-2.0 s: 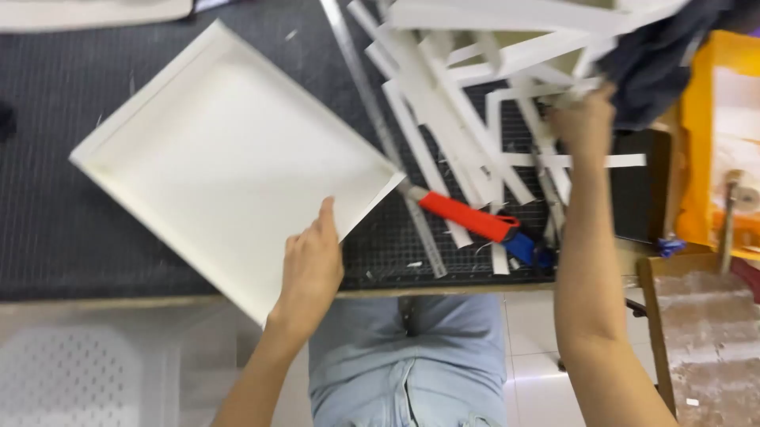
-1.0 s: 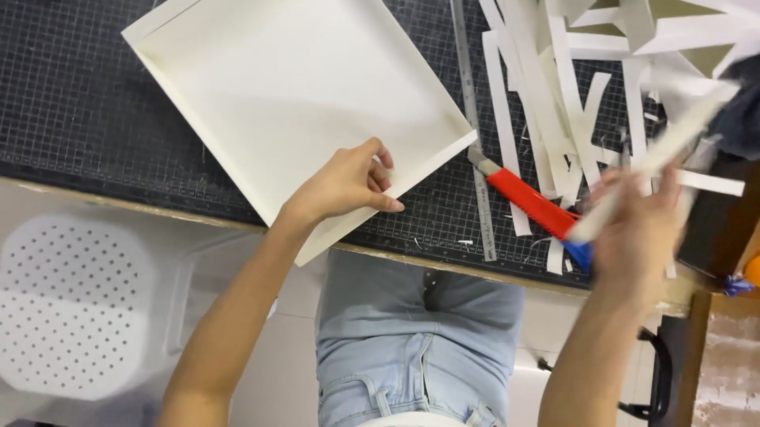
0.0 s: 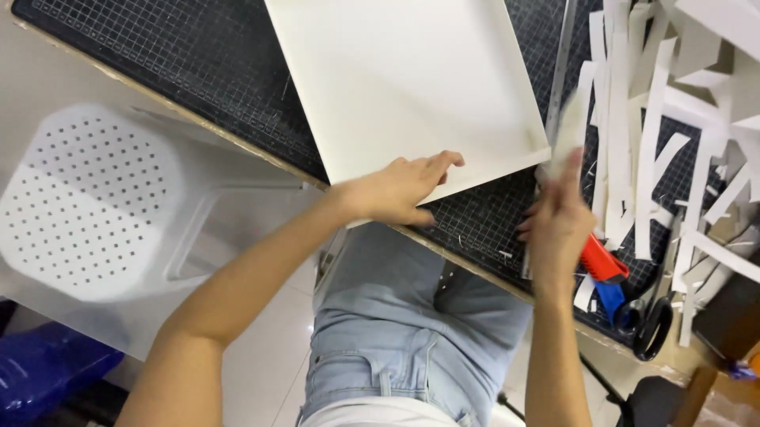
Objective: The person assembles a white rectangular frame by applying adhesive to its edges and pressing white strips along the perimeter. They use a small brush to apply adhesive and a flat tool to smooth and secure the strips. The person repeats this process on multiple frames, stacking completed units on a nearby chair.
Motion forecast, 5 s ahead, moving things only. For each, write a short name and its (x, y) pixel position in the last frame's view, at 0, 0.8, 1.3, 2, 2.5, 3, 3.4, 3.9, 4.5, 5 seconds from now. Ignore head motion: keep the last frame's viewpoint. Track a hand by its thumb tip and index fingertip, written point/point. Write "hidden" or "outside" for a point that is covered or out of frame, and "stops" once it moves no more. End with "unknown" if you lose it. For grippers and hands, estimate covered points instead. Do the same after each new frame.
white shallow cardboard tray: (406, 71) (406, 50) (404, 51) (406, 46) (422, 73) (424, 84) (422, 87) (427, 67) (421, 55) outside
cream flat bone folder: (565, 145) (607, 174) (607, 174) (607, 174) (602, 171) (420, 210) (441, 196) (584, 95) (598, 134) (535, 151)
left hand: (431, 220)/(460, 166) (487, 169)/(482, 175) (390, 175)/(394, 181) (318, 173)/(311, 176) (429, 236)/(408, 225) (434, 230)/(424, 176) (438, 230)/(422, 172) (437, 256)/(434, 175) (334, 103)/(289, 44) (331, 83)/(208, 19)
right hand: (550, 182)/(578, 146) (507, 171)/(495, 165) (506, 169)/(492, 166) (432, 169)/(426, 173) (603, 197)/(617, 167) (414, 243)/(431, 205) (438, 228)/(456, 189) (591, 147)/(593, 100) (609, 131)/(592, 123) (530, 165)/(532, 132)

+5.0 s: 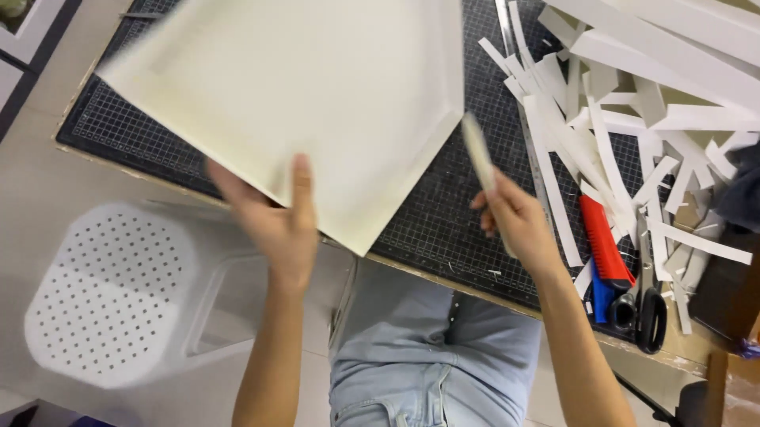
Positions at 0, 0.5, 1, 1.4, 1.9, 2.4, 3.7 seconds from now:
white shallow cardboard tray: (303, 85) (431, 124) (443, 132) (434, 143) (423, 147) (425, 137) (342, 167)
cream flat bone folder: (489, 180) (458, 235) (459, 246) (500, 195) (502, 179) (506, 163) (436, 258)
left hand: (310, 157)/(217, 129) (339, 220)/(282, 193) (332, 227)/(333, 214) (325, 240)/(337, 225) (333, 234)/(343, 258) (328, 231)/(350, 239) (364, 203)/(337, 178)
right hand: (490, 192)/(486, 166) (447, 235)/(430, 218) (444, 246)/(431, 232) (482, 183)/(478, 177) (490, 176)/(471, 151) (487, 160)/(482, 153) (420, 269)/(402, 251)

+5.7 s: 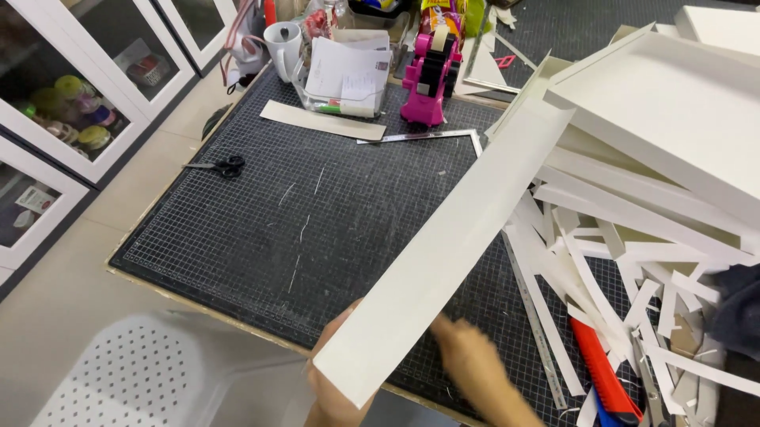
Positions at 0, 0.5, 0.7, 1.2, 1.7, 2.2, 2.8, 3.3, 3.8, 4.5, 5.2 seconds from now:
white shallow cardboard tray: (449, 243) (439, 229) (413, 235) (397, 243) (389, 252) (398, 247) (345, 316) (350, 312) (364, 313) (362, 313) (371, 309)
cream flat bone folder: hidden (428, 370) (458, 334) (484, 289) (449, 320) (412, 380) (490, 361) (505, 310) (464, 365) outside outside
left hand: (329, 426)/(348, 386) (354, 337)/(331, 316) (356, 322)/(337, 301) (354, 315)/(329, 289) (359, 304)/(327, 286) (358, 304)/(338, 292) (297, 358)/(252, 365) (303, 352)/(258, 364) (312, 368)/(291, 348) (315, 371)/(262, 358) (325, 372)/(272, 358)
right hand: (453, 335)/(433, 329) (431, 383)/(409, 346) (460, 339)/(433, 301) (471, 283)/(455, 268) (444, 321)/(437, 312) (414, 379)/(397, 362) (482, 364)/(463, 344) (509, 313)/(499, 298) (473, 384)/(448, 344) outside outside

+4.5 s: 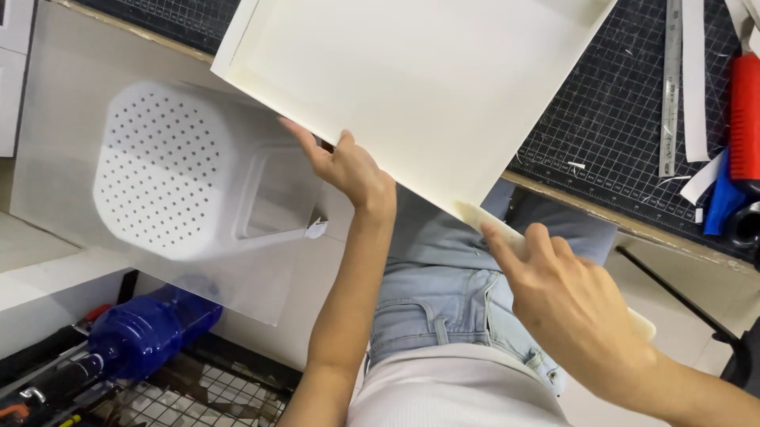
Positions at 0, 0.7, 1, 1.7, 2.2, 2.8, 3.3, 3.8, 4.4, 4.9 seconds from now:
white shallow cardboard tray: (410, 65) (422, 59) (401, 25) (506, 4) outside outside outside outside outside outside
cream flat bone folder: (544, 263) (550, 270) (588, 259) (711, 292) (634, 124) (453, 156) (711, 72) (720, 106) stops
left hand: (349, 141)/(282, 124) (361, 142)/(293, 125) (337, 99)/(265, 76) outside (528, 122)/(573, 56) outside/(563, 47) (471, 106)/(502, 52) (561, 88)/(567, 87) (475, 99)/(479, 103) (428, 100)/(439, 100)
right hand: (542, 280)/(493, 226) (548, 306)/(533, 258) (596, 293)/(596, 248) (676, 320)/(735, 273) (634, 149)/(650, 108) (467, 185)/(455, 151) (714, 69)/(721, 35) (595, 101)/(579, 83) (572, 89)/(567, 87) (490, 88)/(486, 94)

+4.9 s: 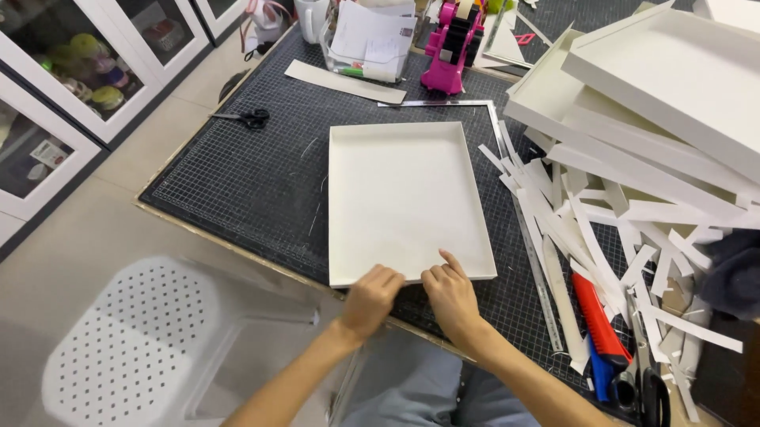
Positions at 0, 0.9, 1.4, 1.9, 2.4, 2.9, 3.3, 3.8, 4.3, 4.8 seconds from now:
white shallow cardboard tray: (407, 202) (406, 205) (403, 222) (394, 225) (398, 225) (402, 218) (381, 248) (377, 249) (361, 153) (421, 174)
cream flat bone folder: (564, 302) (564, 302) (558, 293) (486, 252) (415, 294) (528, 214) (512, 270) (526, 277) (531, 240) (486, 235)
left hand: (392, 286)/(400, 287) (340, 281)/(338, 289) (401, 317)/(395, 310) (362, 282)/(335, 251) (366, 286)/(345, 246) (365, 295)/(353, 248) (343, 300)/(295, 279) (332, 286)/(313, 287) (349, 228)/(329, 214) (379, 233)/(366, 223)
right hand: (432, 282)/(430, 285) (479, 282)/(474, 261) (559, 324)/(577, 302) (491, 278)/(495, 253) (418, 337)/(425, 304) (535, 236)/(536, 213) (543, 308)/(529, 275) (542, 296)/(532, 284) (533, 257)/(510, 237) (478, 241)/(472, 230)

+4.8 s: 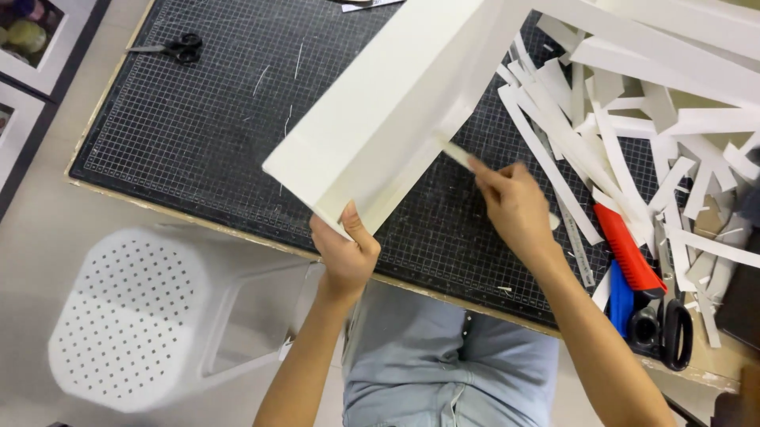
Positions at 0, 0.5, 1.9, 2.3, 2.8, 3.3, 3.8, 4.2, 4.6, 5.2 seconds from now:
white shallow cardboard tray: (398, 113) (391, 124) (403, 132) (393, 132) (334, 145) (297, 141) (270, 141) (304, 133) (340, 114) (338, 70)
cream flat bone folder: (489, 176) (469, 195) (503, 165) (506, 156) (454, 242) (448, 261) (453, 264) (453, 261) (521, 151) (496, 290)
left hand: (351, 201)/(333, 190) (352, 199)/(315, 179) (359, 211)/(341, 188) (359, 213)/(328, 185) (357, 210)/(318, 188) (357, 207)/(307, 203) (355, 217)/(324, 203) (359, 213)/(346, 197) (362, 211)/(341, 196) (350, 230)/(305, 209)
right hand: (480, 183)/(472, 169) (451, 210)/(445, 196) (488, 156)/(477, 130) (488, 155)/(486, 149) (441, 243)/(431, 232) (427, 262)/(415, 249) (420, 271)/(414, 257) (419, 270)/(411, 252) (493, 150)/(487, 141) (472, 290)/(459, 265)

